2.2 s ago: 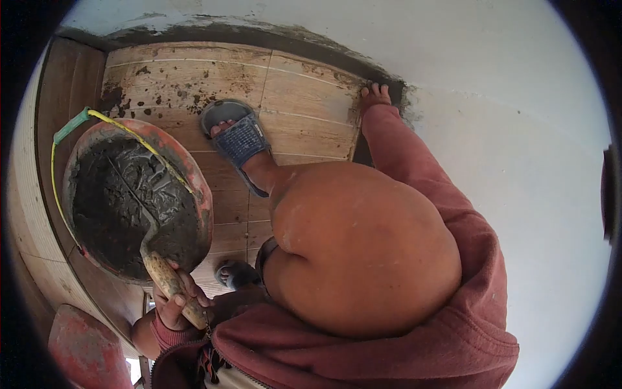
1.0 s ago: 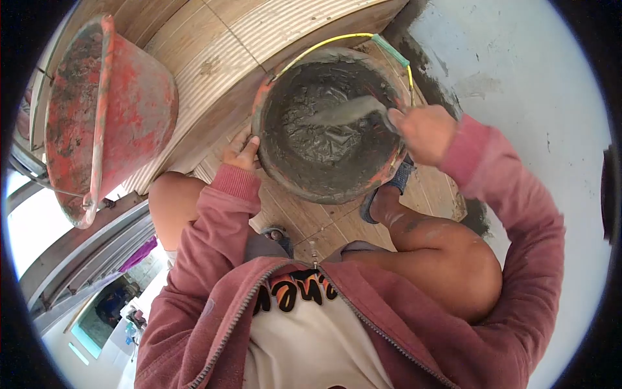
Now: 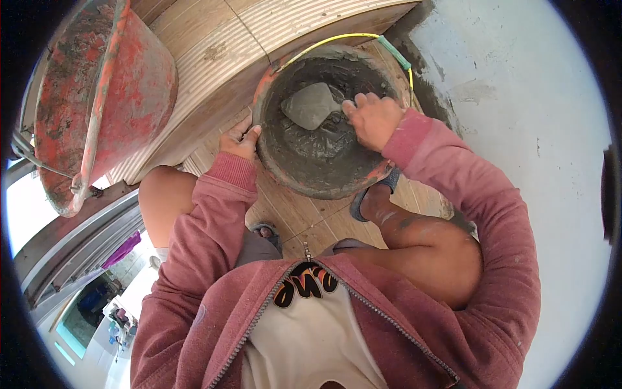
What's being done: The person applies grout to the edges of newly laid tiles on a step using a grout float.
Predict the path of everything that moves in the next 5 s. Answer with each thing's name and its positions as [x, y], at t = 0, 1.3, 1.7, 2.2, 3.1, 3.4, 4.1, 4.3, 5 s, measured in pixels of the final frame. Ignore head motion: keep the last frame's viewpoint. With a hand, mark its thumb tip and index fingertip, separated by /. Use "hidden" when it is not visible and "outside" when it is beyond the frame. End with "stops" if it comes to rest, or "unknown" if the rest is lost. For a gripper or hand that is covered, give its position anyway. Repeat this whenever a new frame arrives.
mortar bucket with yellow handle: [330, 123] [290, 142] [298, 140] [292, 149] [297, 145] stops
trowel with wooden handle: [335, 107] [435, 116] [411, 76] [411, 71] [409, 71] [404, 78] [404, 70] [414, 71] [413, 72]
left hand: [258, 126]/[256, 113] [214, 138]/[229, 132] [215, 119]/[239, 102] [200, 133]/[224, 127] [206, 130]/[231, 122] [205, 127]/[231, 119] stops
right hand: [359, 117]/[357, 110] [428, 137]/[436, 131] [400, 88]/[409, 87] [401, 79]/[408, 84] [400, 81]/[406, 82] [399, 90]/[406, 87] [394, 84]/[402, 80] [405, 85]/[411, 80] [402, 86]/[409, 83]

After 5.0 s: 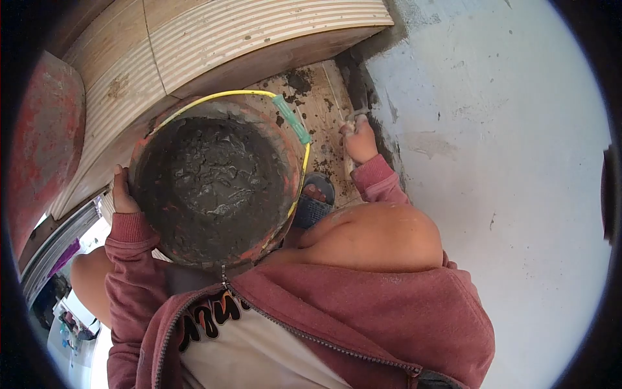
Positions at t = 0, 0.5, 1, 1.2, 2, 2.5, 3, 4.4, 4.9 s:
mortar bucket with yellow handle: [216, 183] [215, 182] [214, 182] [215, 182] [215, 182] [209, 185] [207, 186] [209, 212] [216, 194]
trowel with wooden handle: [360, 109] [363, 105] [351, 110] [358, 114] [361, 108] [362, 159] [305, 170] [343, 177] [364, 157]
left hand: [116, 168]/[143, 153] [116, 164]/[143, 150] [119, 164]/[147, 149] [118, 165]/[147, 150] [121, 158]/[149, 144] [121, 175]/[143, 166] [129, 179]/[143, 171] [134, 243]/[131, 227] [134, 220]/[143, 218]
right hand: [342, 125]/[352, 120] [351, 121]/[358, 120] [339, 124]/[348, 123] [340, 130]/[351, 126] [347, 123]/[356, 120] [392, 189]/[384, 185] [351, 206]/[356, 190] [373, 199]/[375, 207] [379, 210]/[387, 197]

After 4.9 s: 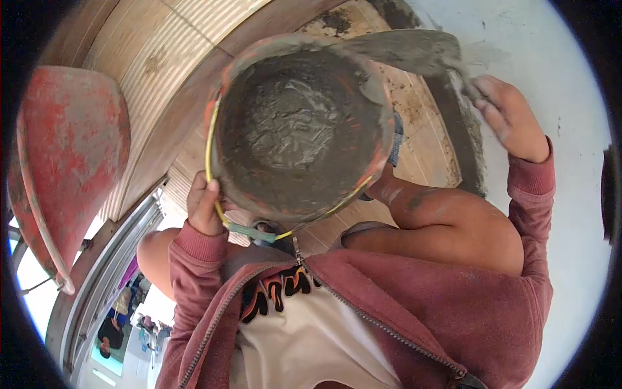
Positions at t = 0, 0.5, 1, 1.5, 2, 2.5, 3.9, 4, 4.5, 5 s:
trowel with wooden handle: [442, 60] [324, 115] [336, 121] [447, 30] [446, 22] [444, 22] [433, 23] [441, 22] [433, 16] [423, 22]
left hand: [212, 178]/[221, 176] [221, 165]/[230, 156] [207, 164]/[216, 166] [184, 164]/[195, 164] [190, 166]/[198, 171] [191, 166]/[201, 171] [191, 164]/[201, 166] stops
right hand: [470, 109]/[472, 97] [356, 107]/[347, 101] [379, 126]/[364, 110] [442, 53]/[447, 49] [442, 33]/[439, 41] [438, 32]/[438, 40] [425, 37]/[429, 43] [432, 37]/[435, 41] [430, 21]/[430, 29] [418, 28]/[420, 36]

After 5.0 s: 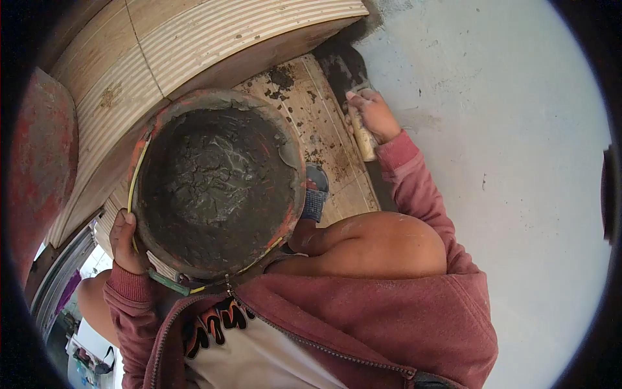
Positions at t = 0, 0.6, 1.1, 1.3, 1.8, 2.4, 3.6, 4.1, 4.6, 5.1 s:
mortar bucket with yellow handle: [218, 185] [217, 184] [217, 184] [215, 183] [216, 183] [202, 193] [219, 183] [217, 183] stops
trowel with wooden handle: [356, 89] [360, 90] [354, 83] [367, 83] [392, 88] [232, 196] [348, 94] [340, 91] [364, 88] [337, 92]
right hand: [349, 96]/[350, 103] [356, 100]/[356, 105] [350, 89]/[348, 96] [363, 88]/[360, 96] [387, 103]/[382, 108] [257, 181]/[252, 174] [343, 102]/[343, 108] [335, 98]/[336, 104] [363, 90]/[359, 98] [333, 101]/[332, 103]

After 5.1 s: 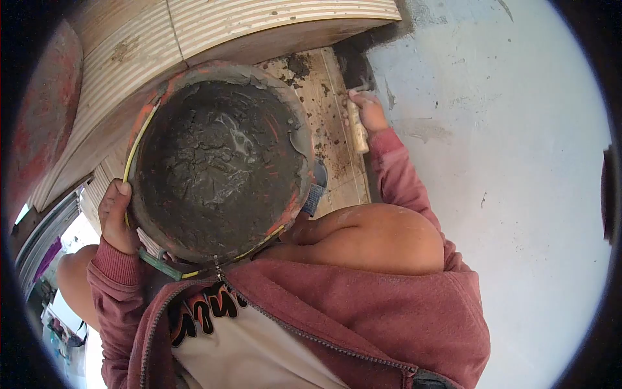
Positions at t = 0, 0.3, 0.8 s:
trowel with wooden handle: [356, 89] [346, 92] [372, 88]
right hand: [350, 98]/[348, 100] [342, 100]/[341, 101] [371, 90]/[366, 96]

